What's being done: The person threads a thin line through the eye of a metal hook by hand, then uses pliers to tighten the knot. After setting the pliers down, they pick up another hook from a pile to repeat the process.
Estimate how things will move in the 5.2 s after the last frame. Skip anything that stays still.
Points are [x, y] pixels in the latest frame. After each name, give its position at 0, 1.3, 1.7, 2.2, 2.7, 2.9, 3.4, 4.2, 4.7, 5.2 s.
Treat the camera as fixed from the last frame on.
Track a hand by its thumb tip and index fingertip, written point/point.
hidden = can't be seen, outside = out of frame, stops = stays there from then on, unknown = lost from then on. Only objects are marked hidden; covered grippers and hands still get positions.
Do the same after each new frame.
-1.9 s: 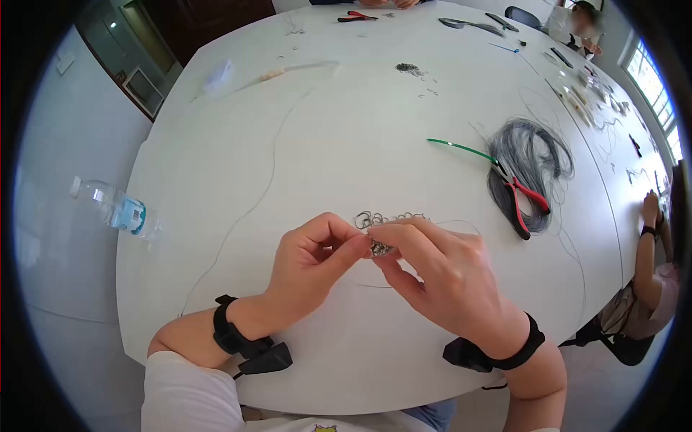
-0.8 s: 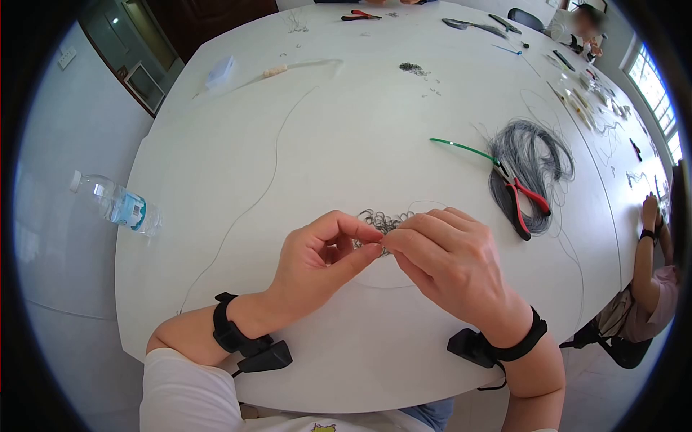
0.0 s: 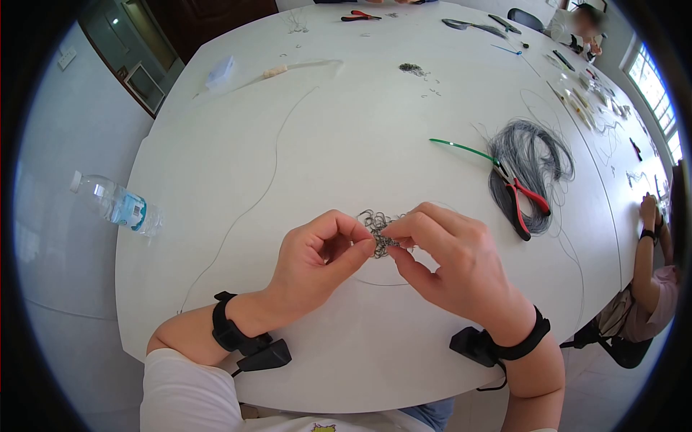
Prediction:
small metal hook: [374, 239] [416, 214] [410, 206] [417, 221] [425, 246] [417, 225] [412, 205] [407, 197] [406, 193] [415, 201]
thin gray line: [385, 285] [447, 288] [418, 210] [429, 223] [422, 234] [418, 223] [414, 211] [422, 203] [426, 202] [426, 215]
left hand: [369, 243]/[367, 241] [406, 213]/[402, 211] [396, 210]/[394, 209] [401, 221]/[397, 220] [410, 249]/[417, 246] [396, 227]/[399, 230] [392, 210]/[394, 206] [384, 201]/[383, 196] [390, 194]/[387, 200] [393, 194]/[399, 200]
right hand: [401, 249]/[401, 238] [440, 216]/[432, 216] [414, 230]/[418, 228] [457, 230]/[468, 231] [428, 224]/[427, 226] [418, 228]/[412, 231] [408, 233]/[404, 231] [414, 229]/[417, 227] [408, 235]/[412, 239] [442, 244]/[458, 244]

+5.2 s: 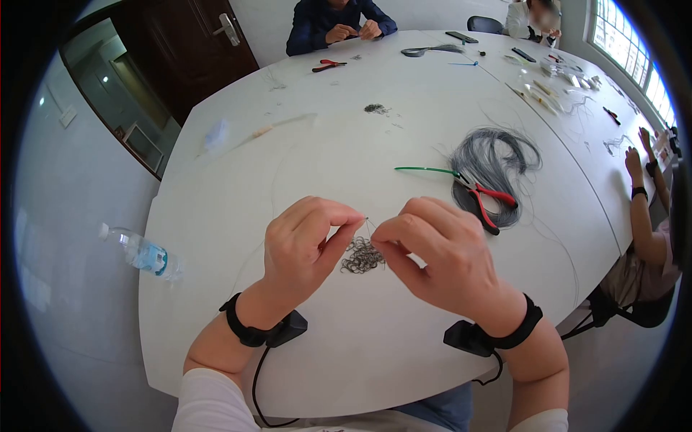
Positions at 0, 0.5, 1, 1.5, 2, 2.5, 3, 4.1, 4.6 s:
small metal hook: [365, 218] [378, 231] [362, 215] [356, 213] [355, 211] [352, 209] [353, 212] [352, 211] [336, 197]
thin gray line: [372, 226] [381, 222] [375, 223] [369, 221] [368, 214] [364, 216] [365, 217] [364, 222] [347, 210]
left hand: [350, 216]/[352, 219] [365, 231]/[367, 230] [354, 217]/[349, 220] [348, 215]/[342, 218] [346, 215]/[340, 217] [343, 215]/[334, 215] [343, 216]/[335, 219] [339, 214]/[339, 217] [327, 202]/[320, 207]
right hand: [388, 244]/[393, 241] [397, 221]/[401, 217] [395, 244]/[398, 241] [384, 248]/[390, 247] [360, 252]/[372, 246] [377, 225]/[388, 225] [368, 232]/[367, 239] [395, 252]/[398, 250] [373, 253]/[366, 239]

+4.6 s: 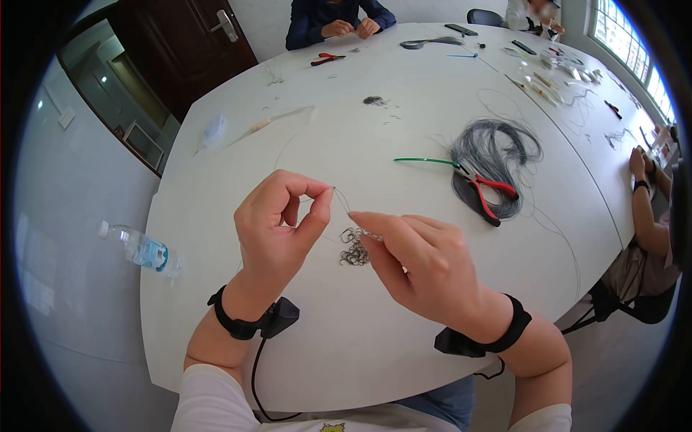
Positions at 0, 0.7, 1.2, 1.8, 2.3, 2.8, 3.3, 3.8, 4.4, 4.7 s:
small metal hook: [333, 188] [336, 191] [338, 195] [341, 197] [344, 200] [351, 208] [366, 221] [374, 228] [361, 220] [357, 212]
thin gray line: [344, 201] [359, 206] [357, 207] [361, 212] [359, 208] [364, 215] [369, 222] [371, 223] [365, 221] [365, 217]
right hand: [370, 244]/[363, 229] [372, 235]/[373, 189] [374, 238]/[375, 227] [366, 250]/[367, 244] [357, 234]/[356, 235] [369, 240]/[373, 236] [392, 231]/[389, 221] [379, 219]/[383, 213] [377, 227]/[379, 223] [374, 239]/[374, 235]

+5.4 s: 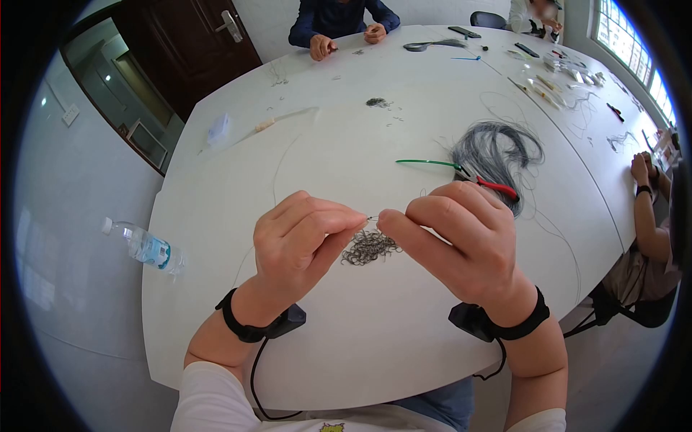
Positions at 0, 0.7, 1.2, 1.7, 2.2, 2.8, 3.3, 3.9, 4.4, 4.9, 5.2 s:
small metal hook: [369, 218] [380, 236] [377, 238] [363, 212] [368, 217] [363, 217] [364, 217] [361, 216] [363, 217] [363, 220] [368, 217]
thin gray line: [375, 217] [374, 223] [372, 229] [378, 202] [374, 215] [367, 219] [372, 220] [365, 216] [367, 217] [366, 221] [372, 217]
left hand: [356, 220]/[356, 220] [369, 238]/[367, 239] [368, 240]/[368, 237] [353, 215]/[350, 215] [355, 218]/[350, 218] [355, 220]/[351, 214] [354, 219]/[349, 218] [352, 221]/[347, 221] [353, 222]/[349, 223] [351, 222]/[348, 224] [354, 222]/[354, 220]
right hand: [407, 236]/[406, 224] [386, 220]/[390, 217] [376, 224]/[382, 225] [376, 241]/[377, 238] [383, 212]/[387, 216] [378, 230]/[386, 231] [374, 220]/[368, 216] [371, 221]/[372, 224] [372, 224]/[375, 225] [373, 224]/[373, 227] [379, 224]/[381, 223]

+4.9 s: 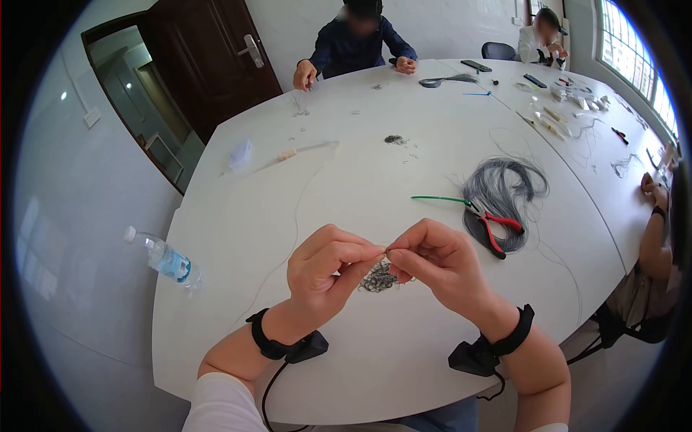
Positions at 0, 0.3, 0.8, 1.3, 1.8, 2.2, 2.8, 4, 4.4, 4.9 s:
small metal hook: [385, 251] [389, 248] [383, 248] [363, 270] [365, 280] [369, 282] [376, 247] [372, 230] [387, 246] [402, 268]
thin gray line: [387, 252] [392, 248] [355, 246] [368, 273] [349, 278] [348, 281] [386, 255] [389, 240] [395, 253] [405, 256]
left hand: [374, 252]/[372, 254] [376, 252]/[377, 250] [373, 252]/[374, 238] [350, 279]/[351, 271] [354, 285]/[358, 276] [357, 284]/[360, 280] [367, 253]/[361, 254] [362, 236]/[353, 241] [372, 247]/[371, 250] [387, 274]/[394, 266]
right hand: [394, 254]/[393, 257] [398, 254]/[400, 253] [399, 253]/[398, 253] [374, 276]/[376, 277] [376, 284]/[377, 286] [377, 286]/[378, 286] [394, 266]/[394, 263] [392, 273]/[401, 256] [401, 274]/[401, 269] [414, 259]/[416, 253]

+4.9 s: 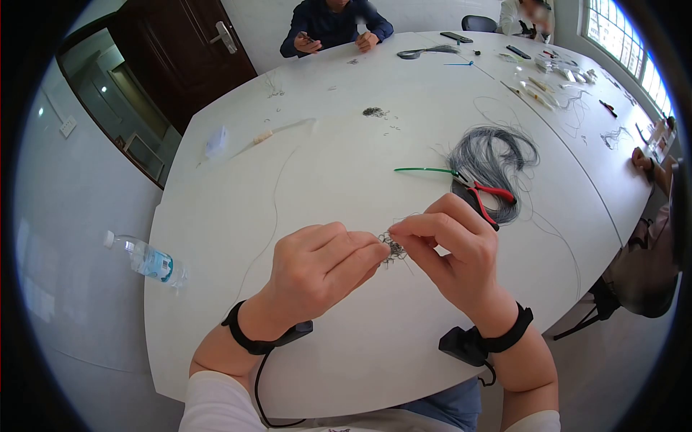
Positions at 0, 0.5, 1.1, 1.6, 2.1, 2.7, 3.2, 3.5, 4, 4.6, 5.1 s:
small metal hook: [388, 247] [377, 231] [388, 247] [382, 236] [383, 244] [388, 254] [376, 227] [384, 242] [392, 256] [366, 222] [358, 211]
thin gray line: [390, 234] [383, 233] [406, 218] [381, 229] [401, 218] [382, 228] [392, 227] [401, 232] [384, 242] [375, 229] [373, 216]
left hand: [372, 255]/[379, 246] [362, 234]/[363, 236] [374, 248]/[375, 247] [368, 242]/[370, 240] [369, 244]/[367, 243] [376, 255]/[378, 253] [361, 231]/[361, 235] [369, 244]/[369, 245] [382, 256]/[380, 257] [355, 231]/[349, 232] [346, 212]/[349, 219]
right hand: [400, 237]/[402, 231] [386, 245]/[391, 243] [404, 240]/[406, 236] [386, 243]/[388, 241] [400, 250]/[396, 252] [393, 236]/[394, 235] [384, 259]/[386, 257] [401, 252]/[400, 249] [390, 238]/[391, 235] [377, 254]/[381, 252] [382, 245]/[382, 238]

